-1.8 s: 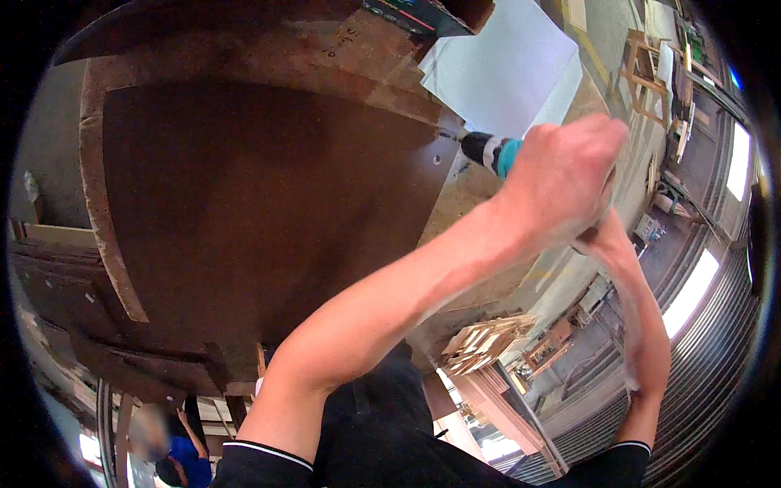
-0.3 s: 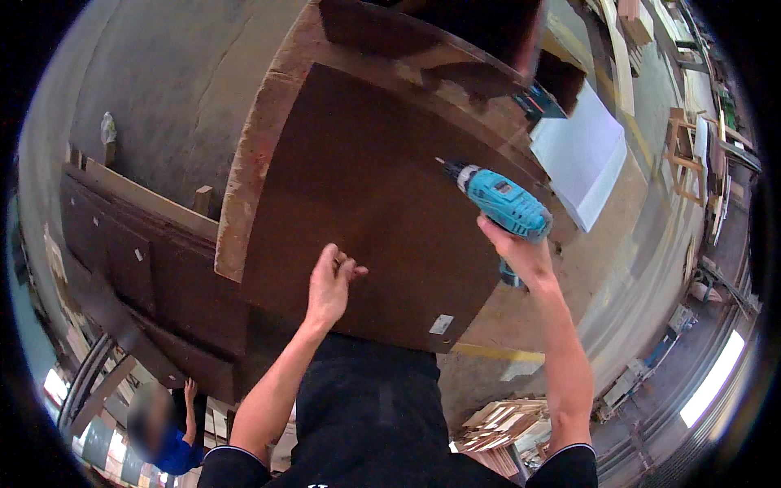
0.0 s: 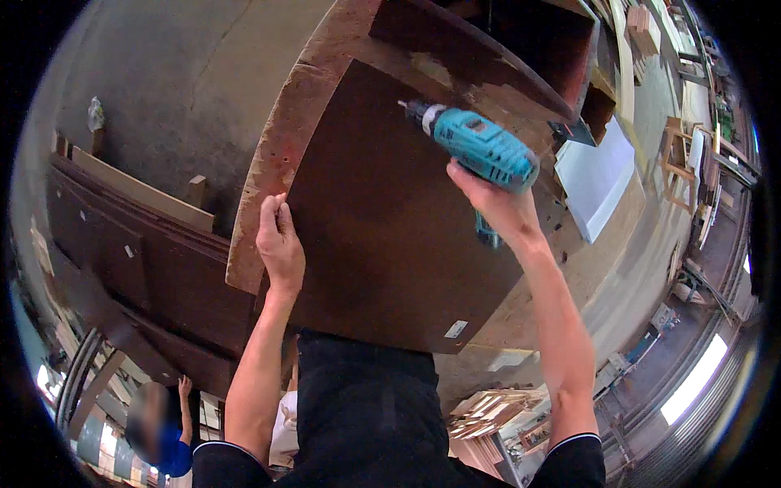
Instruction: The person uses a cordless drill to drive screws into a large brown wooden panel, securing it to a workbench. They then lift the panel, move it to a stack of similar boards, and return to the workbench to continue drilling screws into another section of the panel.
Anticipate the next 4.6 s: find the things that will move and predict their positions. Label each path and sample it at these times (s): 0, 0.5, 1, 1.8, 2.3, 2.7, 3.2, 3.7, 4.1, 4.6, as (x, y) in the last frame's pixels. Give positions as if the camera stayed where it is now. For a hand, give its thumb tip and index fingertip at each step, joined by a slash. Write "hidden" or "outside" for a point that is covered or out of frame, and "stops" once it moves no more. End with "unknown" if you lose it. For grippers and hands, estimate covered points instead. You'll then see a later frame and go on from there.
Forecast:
teal cordless drill: (481, 146) (463, 116) (472, 124) (442, 107) (494, 269) (489, 267) (486, 158) (418, 83) (385, 73) (359, 66)
large dark brown wooden panel: (397, 213) (411, 232) stops
small metal screw: hidden hidden hidden hidden (375, 205) (376, 208) (404, 125) (400, 107) (403, 106) (396, 105)
left hand: (283, 204)/(283, 200) (308, 240)/(306, 232) (333, 248)/(334, 244) (359, 244)/(360, 238) (368, 197)/(382, 204) (375, 201)/(385, 206) (402, 124)/(412, 125) (402, 102)/(413, 100) stops
right hand: (454, 168)/(456, 149) (450, 151)/(449, 137) (458, 161)/(462, 156) (465, 158)/(469, 137) (466, 298)/(467, 283) (458, 298)/(463, 283) (481, 200)/(486, 193) (478, 143)/(483, 139) (477, 141)/(483, 127) (471, 136)/(471, 114)

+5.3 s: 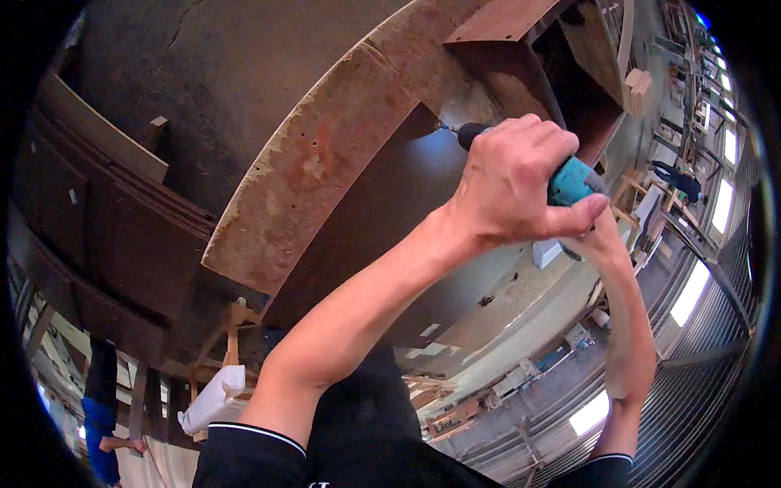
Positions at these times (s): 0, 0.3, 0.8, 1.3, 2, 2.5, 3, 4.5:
teal cordless drill: (552, 173) (556, 187) (546, 256) (446, 370) (429, 314) (434, 343) stops
left hand: (590, 209)/(563, 158) (583, 205)/(555, 156) (484, 246)/(466, 232) (318, 369)/(319, 369) (308, 412)/(310, 408) (319, 403)/(323, 400) (368, 387)/(371, 394) (431, 381)/(428, 377)
right hand: (535, 215)/(546, 195) (536, 202)/(548, 177) (551, 187)/(555, 181) (470, 282)/(466, 266) (446, 262)/(455, 237) (508, 291)/(514, 280) (514, 296)/(522, 287) (441, 381)/(440, 373)

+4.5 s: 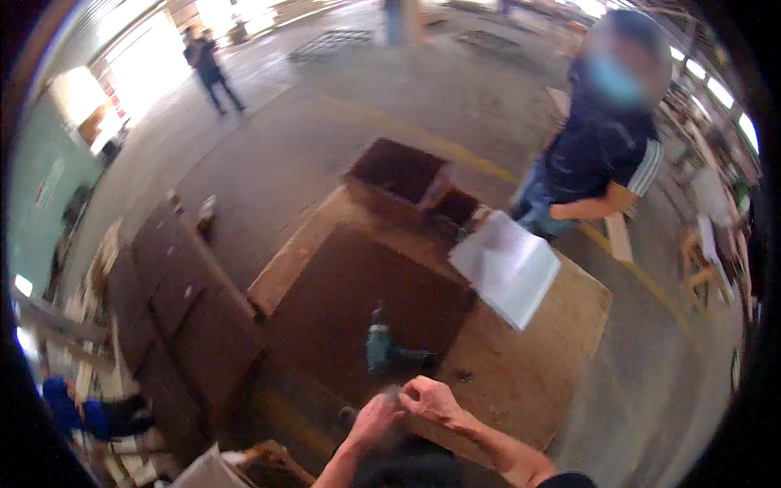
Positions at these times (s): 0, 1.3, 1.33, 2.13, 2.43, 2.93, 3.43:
eyeglasses with black arms: hidden hidden hidden hidden hidden (423, 430) (479, 418)
left hand: (398, 403)/(398, 404) (302, 394)/(307, 395) (305, 398)/(310, 399) (346, 414)/(346, 409) (362, 401)/(366, 396) (446, 396)/(448, 391) (447, 390)/(442, 388)
right hand: (404, 394)/(406, 390) (389, 330)/(382, 306) (376, 331)/(369, 309) outside outside (438, 442)/(440, 442) (490, 430)/(490, 430)

